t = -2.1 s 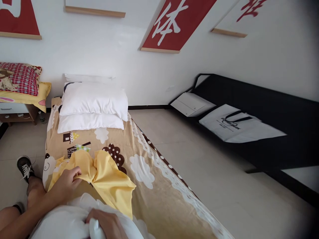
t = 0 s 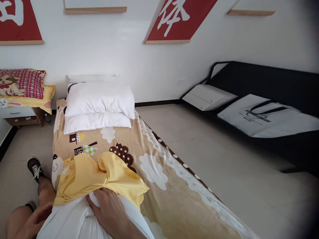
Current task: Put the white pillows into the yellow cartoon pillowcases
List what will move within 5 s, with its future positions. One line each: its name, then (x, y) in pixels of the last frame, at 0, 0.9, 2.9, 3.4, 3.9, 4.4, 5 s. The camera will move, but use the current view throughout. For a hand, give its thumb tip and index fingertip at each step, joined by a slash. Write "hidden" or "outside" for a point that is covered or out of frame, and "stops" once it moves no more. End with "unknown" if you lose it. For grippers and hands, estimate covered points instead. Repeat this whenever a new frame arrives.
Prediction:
white pillow: (85, 219) (84, 216) hidden (100, 219) (90, 215) (77, 210) (71, 204)
yellow cartoon pillowcase: (99, 175) (97, 173) (105, 176) (98, 171) (97, 166) (87, 157) (85, 152)
left hand: (49, 215)/(55, 205) (51, 237)/(53, 215) (102, 189)/(104, 184) (102, 191)/(108, 191) (97, 176)/(103, 181) (79, 164)/(84, 166) (74, 157)/(82, 156)

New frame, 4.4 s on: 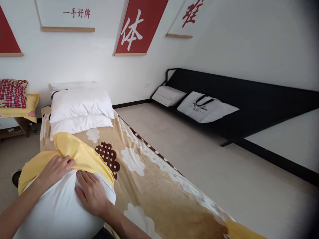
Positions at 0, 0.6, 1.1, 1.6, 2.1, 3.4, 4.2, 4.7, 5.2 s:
white pillow: (65, 204) (59, 201) (59, 188) (66, 194) (103, 180) (93, 176) (90, 174) (88, 175) (91, 174)
yellow cartoon pillowcase: (72, 156) (69, 152) (65, 137) (69, 145) (104, 141) (112, 165) (112, 172) (109, 176) (103, 185)
left hand: (65, 164)/(70, 165) (59, 158)/(67, 156) (50, 150)/(62, 143) (49, 165)/(63, 151) (68, 160)/(71, 159) (61, 174)/(63, 176) (66, 196)/(71, 191) (80, 205)/(86, 201) (91, 189)/(85, 200)
right hand: (78, 189)/(74, 176) (74, 210)/(72, 186) (83, 164)/(82, 161) (101, 182)/(97, 185) (100, 146)/(99, 149) (77, 196)/(74, 176) (102, 200)/(102, 193) (103, 206)/(103, 198) (97, 199)/(99, 196)

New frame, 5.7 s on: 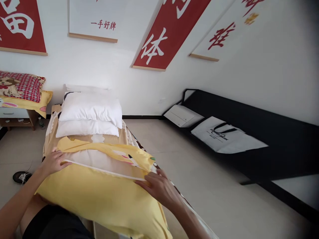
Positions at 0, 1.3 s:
white pillow: (97, 163) (99, 186)
yellow cartoon pillowcase: (102, 189) (103, 171)
left hand: (69, 162)/(63, 163) (59, 159)/(68, 152)
right hand: (135, 179)/(146, 186) (154, 195)/(142, 175)

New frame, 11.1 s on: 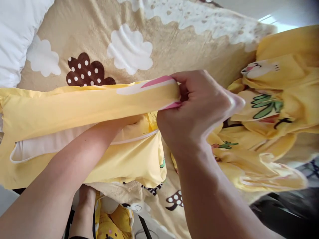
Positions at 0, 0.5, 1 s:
yellow cartoon pillowcase: (85, 126) (89, 119) (85, 129)
right hand: (171, 89)/(160, 84) (173, 90)/(163, 83) (163, 83)/(158, 90)

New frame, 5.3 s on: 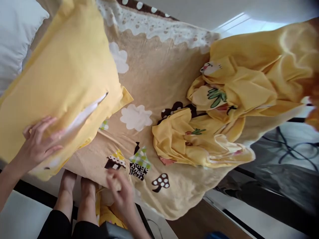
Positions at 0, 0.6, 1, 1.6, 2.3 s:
white pillow: (77, 121) (53, 101) (64, 145) (63, 145) hidden
yellow cartoon pillowcase: (62, 90) (72, 112) (59, 132) (65, 130) (64, 129)
left hand: (59, 148)/(61, 143) (14, 111)/(16, 124) (41, 143)/(33, 155) (17, 143)/(19, 142) unknown

